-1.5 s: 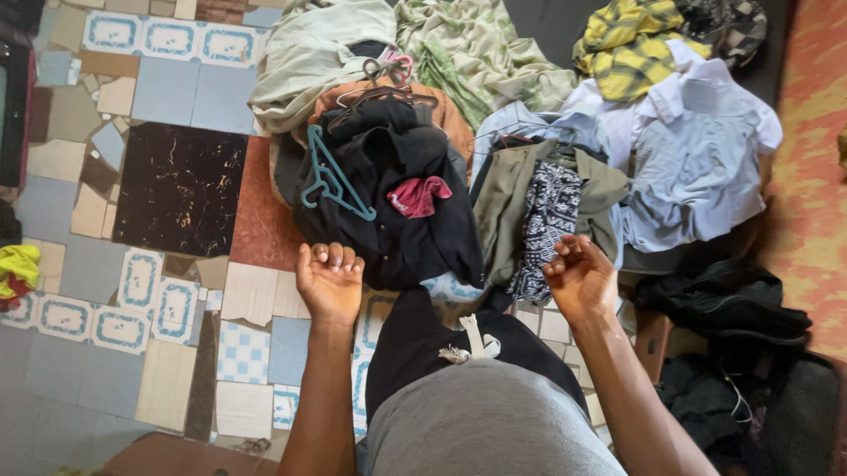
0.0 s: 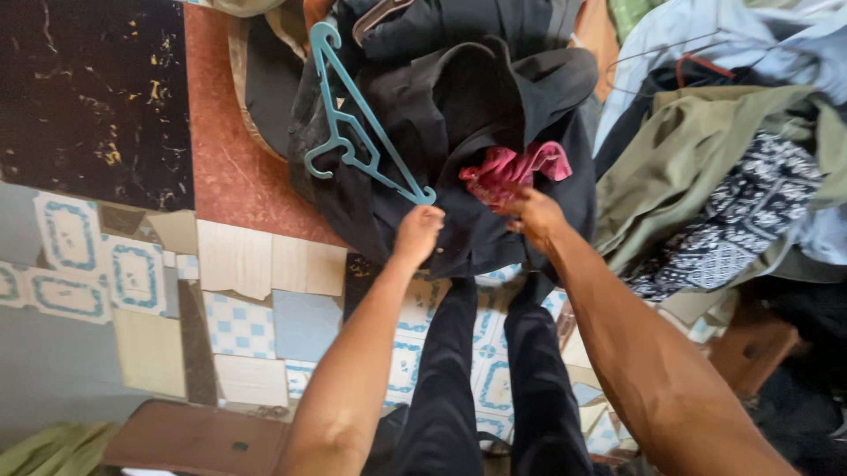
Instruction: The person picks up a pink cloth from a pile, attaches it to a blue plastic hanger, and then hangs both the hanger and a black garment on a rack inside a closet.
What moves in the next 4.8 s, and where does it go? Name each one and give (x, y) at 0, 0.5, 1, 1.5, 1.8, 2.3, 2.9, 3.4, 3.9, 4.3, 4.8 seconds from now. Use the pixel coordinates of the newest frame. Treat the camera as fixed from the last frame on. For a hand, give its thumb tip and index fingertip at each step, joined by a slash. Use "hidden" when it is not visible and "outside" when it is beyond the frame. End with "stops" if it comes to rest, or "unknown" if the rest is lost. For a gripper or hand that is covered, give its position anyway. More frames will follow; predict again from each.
pink cloth: (510, 173) (516, 214) (609, 262) (702, 298) (690, 283) (683, 282) (703, 261) (645, 291) (622, 282) (577, 312) (496, 263)
left hand: (437, 218)/(440, 218) (473, 206)/(491, 221) (552, 240)/(564, 217) (633, 273)/(615, 245) (614, 285)/(612, 248) (592, 295)/(610, 256) (606, 281)/(623, 257) (596, 305)/(583, 298) (614, 299)/(599, 278) (543, 286)/(553, 267) (431, 219)/(432, 228)
right hand: (509, 206)/(506, 188) (544, 193)/(525, 198) (670, 286)/(650, 268) (776, 288)/(778, 265) (769, 283)/(765, 265) (731, 312)/(727, 275) (772, 272)/(780, 254) (694, 298)/(689, 278) (595, 339)/(594, 308) (583, 304)/(607, 252) (505, 261)/(497, 252)

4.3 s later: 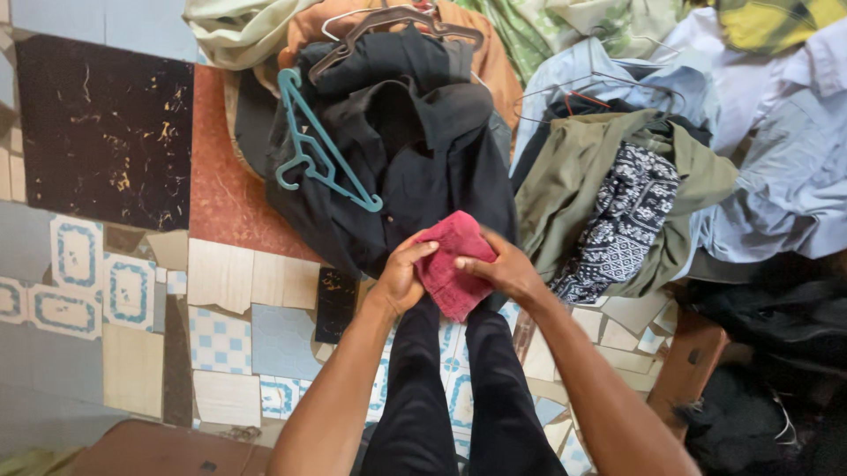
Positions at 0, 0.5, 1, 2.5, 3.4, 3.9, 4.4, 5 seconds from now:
pink cloth: (455, 262) (408, 236) (430, 233) (617, 394) (605, 424) (574, 426) (567, 360) (711, 290)
blue plastic hanger: (318, 147) (318, 147) (322, 143) (773, 387) (610, 294) (650, 372) (748, 417) outside
left hand: (432, 245)/(441, 232) (373, 218)/(376, 227) (372, 190)/(354, 198) (619, 400)/(588, 384) (502, 343)/(528, 297) (553, 384)/(550, 309) (565, 391)/(591, 353) outside/(645, 443)
right hand: (463, 258)/(482, 220) (414, 235)/(411, 231) (433, 231)/(435, 228) (623, 391)/(613, 372) (584, 475)/(600, 401) (604, 405)/(569, 380) (580, 425)/(586, 381) (743, 309)/(749, 259)

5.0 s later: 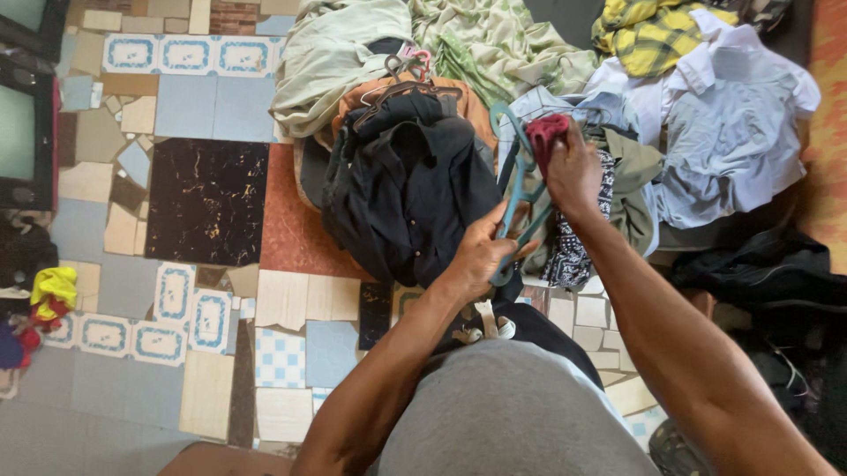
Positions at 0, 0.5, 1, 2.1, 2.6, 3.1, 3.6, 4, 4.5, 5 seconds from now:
pink cloth: (545, 136) (562, 135) (528, 148) (481, 164) (459, 204) (491, 155) (635, 107) (509, 182) (510, 200) (528, 206)
blue plastic hanger: (521, 192) (520, 196) (495, 203) (498, 138) (490, 136) (507, 135) (520, 192) (513, 143) (521, 123) (463, 122)
left hand: (517, 246)/(527, 202) (502, 261)/(510, 205) (476, 254)/(482, 202) (452, 193)/(482, 171) (427, 173)/(466, 153) (478, 202)/(483, 182) (472, 239)/(492, 216) (494, 196)/(494, 163) (484, 196)/(474, 163) (452, 183)/(458, 158)
right hand: (556, 138)/(557, 120) (559, 140)/(556, 130) (526, 170)/(517, 157) (480, 170)/(482, 160) (453, 224)/(455, 204) (486, 160)/(483, 150) (629, 109)/(631, 105) (503, 175)/(507, 168) (528, 170)/(515, 171) (546, 188)/(534, 178)

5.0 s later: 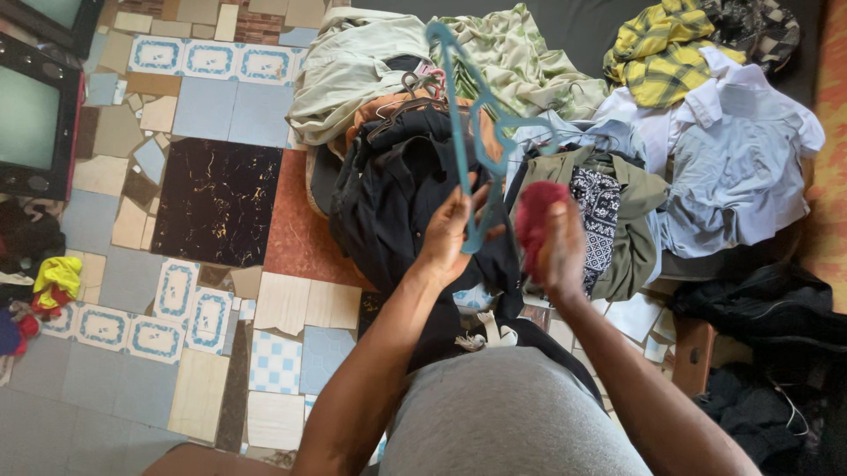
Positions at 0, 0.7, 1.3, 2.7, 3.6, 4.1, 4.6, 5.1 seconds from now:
pink cloth: (537, 222) (534, 160) (525, 199) (578, 94) (596, 193) (594, 193) (593, 217) (568, 227)
blue plastic hanger: (479, 138) (527, 146) (541, 158) (548, 222) (496, 224) (492, 223) (504, 221) (506, 221)
left hand: (465, 195)/(472, 172) (514, 219)/(532, 218) (505, 229)/(516, 208) (508, 290)/(520, 224) (454, 244)/(448, 219) (450, 244)/(459, 227) (453, 244)/(468, 221) (456, 246)/(471, 223)
right hand: (556, 206)/(544, 196) (528, 171)/(536, 167) (524, 207)/(530, 198) (580, 96)/(592, 93) (585, 172)/(574, 175) (576, 190)/(595, 196) (605, 181)/(580, 189) (590, 208)/(569, 205)

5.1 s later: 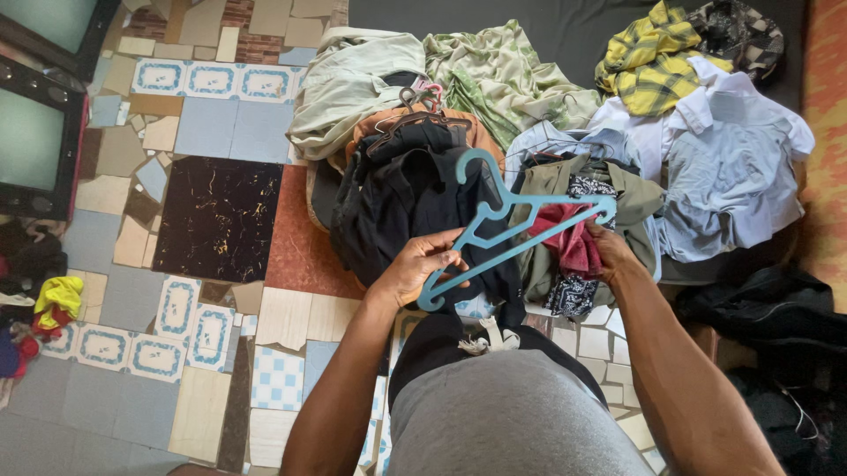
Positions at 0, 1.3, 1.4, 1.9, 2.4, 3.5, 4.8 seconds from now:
pink cloth: (566, 235) (548, 220) (552, 215) (591, 188) (572, 179) (558, 187) (560, 175)
blue plastic hanger: (506, 230) (478, 205) (479, 203) (468, 191) (521, 204) (516, 193) (507, 184)
left hand: (457, 256)/(471, 233) (481, 256)/(475, 219) (470, 255)/(475, 220) (482, 246)/(466, 197) (504, 268)/(513, 217) (500, 258)/(508, 210) (501, 250)/(503, 203)
right hand: (587, 215)/(567, 213) (546, 200)/(535, 199) (558, 193)/(548, 194) (637, 173)/(586, 177) (561, 170)/(572, 171) (553, 185)/(555, 188) (556, 169)/(555, 173)

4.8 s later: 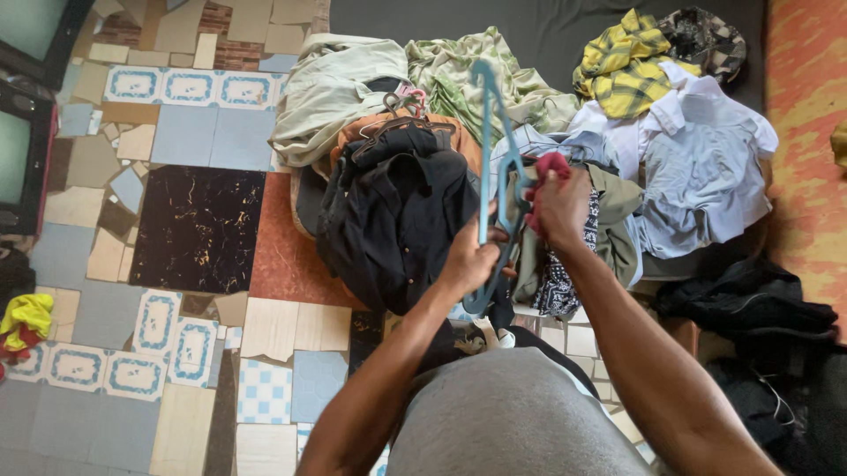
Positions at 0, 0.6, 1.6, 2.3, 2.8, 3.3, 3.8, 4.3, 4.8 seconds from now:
pink cloth: (549, 175) (536, 182) (536, 197) (534, 245) (541, 224) (529, 229) (502, 190) (518, 168) (469, 169)
blue plastic hanger: (498, 185) (496, 183) (455, 182) (453, 199) (476, 202) (466, 197) (495, 181) (488, 222) (500, 182)
left hand: (493, 250)/(493, 203) (493, 248)/(496, 201) (459, 241)/(462, 191) (428, 259)/(455, 221) (468, 232)/(448, 198) (444, 256)/(440, 220) (488, 247)/(491, 210) (491, 241)/(484, 189) (443, 199)/(494, 214)
right hand: (545, 169)/(544, 174) (540, 181)/(554, 182) (569, 170)/(538, 160) (524, 230)/(512, 232) (562, 200)/(543, 198) (544, 195)/(516, 203) (493, 198)/(496, 186) (525, 151)/(535, 149) (449, 189)/(460, 175)

